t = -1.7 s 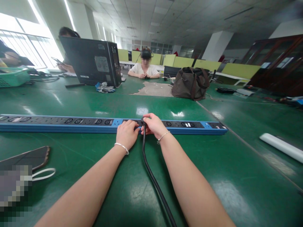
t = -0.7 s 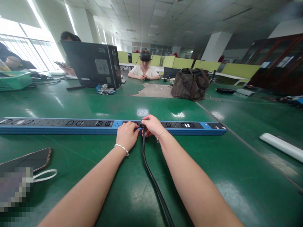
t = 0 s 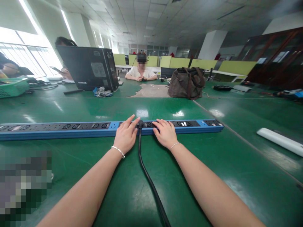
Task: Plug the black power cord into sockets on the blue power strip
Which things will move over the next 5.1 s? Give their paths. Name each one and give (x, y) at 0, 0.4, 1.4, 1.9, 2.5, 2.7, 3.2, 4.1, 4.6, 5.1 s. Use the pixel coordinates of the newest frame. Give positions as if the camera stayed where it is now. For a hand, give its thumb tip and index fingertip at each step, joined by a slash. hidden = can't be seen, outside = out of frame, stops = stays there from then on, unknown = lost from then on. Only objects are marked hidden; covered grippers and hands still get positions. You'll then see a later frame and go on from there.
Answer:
black power cord: (143, 168) (143, 168) (138, 160) (139, 160) (138, 158) (139, 159) (94, 158) (101, 166) (104, 167) (103, 168)
left hand: (136, 129)/(139, 119) (140, 129)/(144, 122) (142, 131)/(143, 123) (143, 127)/(143, 124) (143, 125)/(144, 122) (142, 126)/(144, 122) (110, 114)/(109, 109) (114, 125)/(114, 121) stops

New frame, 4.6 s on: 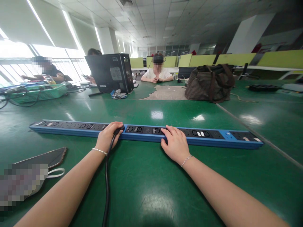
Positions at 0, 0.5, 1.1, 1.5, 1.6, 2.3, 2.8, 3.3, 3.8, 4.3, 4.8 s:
black power cord: (107, 170) (107, 171) (109, 170) (102, 168) (107, 168) (127, 167) (131, 171) stops
left hand: (121, 131)/(122, 127) (122, 130)/(122, 125) (121, 130)/(123, 126) (118, 124)/(117, 119) (128, 127)/(128, 121) (146, 128)/(146, 122) (150, 129)/(150, 125) (149, 129)/(148, 124) (149, 131)/(150, 127) (149, 134)/(150, 127) (141, 135)/(147, 125)

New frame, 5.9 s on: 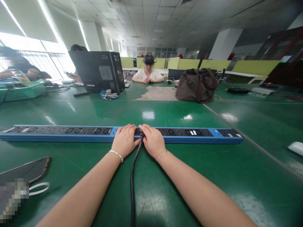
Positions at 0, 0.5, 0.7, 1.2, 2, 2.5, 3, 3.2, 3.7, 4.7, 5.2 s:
black power cord: (132, 174) (134, 176) (139, 169) (196, 173) (188, 176) (188, 177) (186, 176) (186, 177) (190, 175) (218, 177) (232, 178)
right hand: (144, 134)/(140, 126) (145, 130)/(139, 126) (150, 123)/(144, 117) (185, 129)/(182, 122) (181, 135)/(178, 127) (182, 134)/(177, 127) (182, 136)/(177, 127) (181, 135)/(178, 126) (185, 131)/(183, 123) unknown

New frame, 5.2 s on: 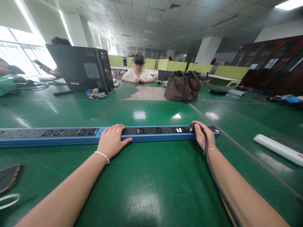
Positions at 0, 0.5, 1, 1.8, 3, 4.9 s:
black power cord: (211, 169) (210, 169) (209, 170) (207, 170) (203, 170) (221, 170)
right hand: (196, 125)/(192, 122) (195, 126)/(191, 123) (194, 126)/(191, 123) (192, 128)/(189, 125) (191, 128)/(191, 125) (202, 125)/(198, 125)

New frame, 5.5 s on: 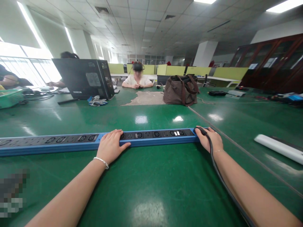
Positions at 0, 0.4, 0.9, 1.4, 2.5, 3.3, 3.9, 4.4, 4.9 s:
black power cord: (217, 172) (216, 171) (214, 171) (222, 170) (206, 170) (204, 169) (206, 172) (206, 171) (191, 171)
right hand: (196, 130)/(195, 128) (196, 130)/(197, 127) (197, 131)/(198, 127) (206, 128)/(202, 127) (189, 130)/(188, 125) (188, 131)/(188, 126) (189, 131)/(189, 126) (193, 127)/(190, 126) (171, 129)/(170, 124)

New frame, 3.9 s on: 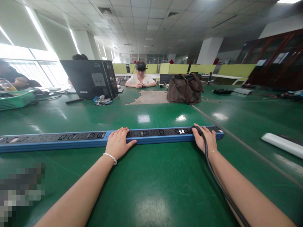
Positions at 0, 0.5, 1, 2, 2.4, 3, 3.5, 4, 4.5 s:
black power cord: (211, 170) (212, 169) (196, 169) (182, 171) (183, 171) (183, 171) (183, 170) (182, 170) (186, 168)
right hand: (194, 129)/(193, 125) (198, 126)/(195, 125) (176, 127)/(174, 123) (169, 130)/(170, 127) (169, 131)/(171, 127) (170, 132)/(171, 127) (169, 132)/(170, 126) (169, 132)/(171, 126) (175, 128)/(173, 125)

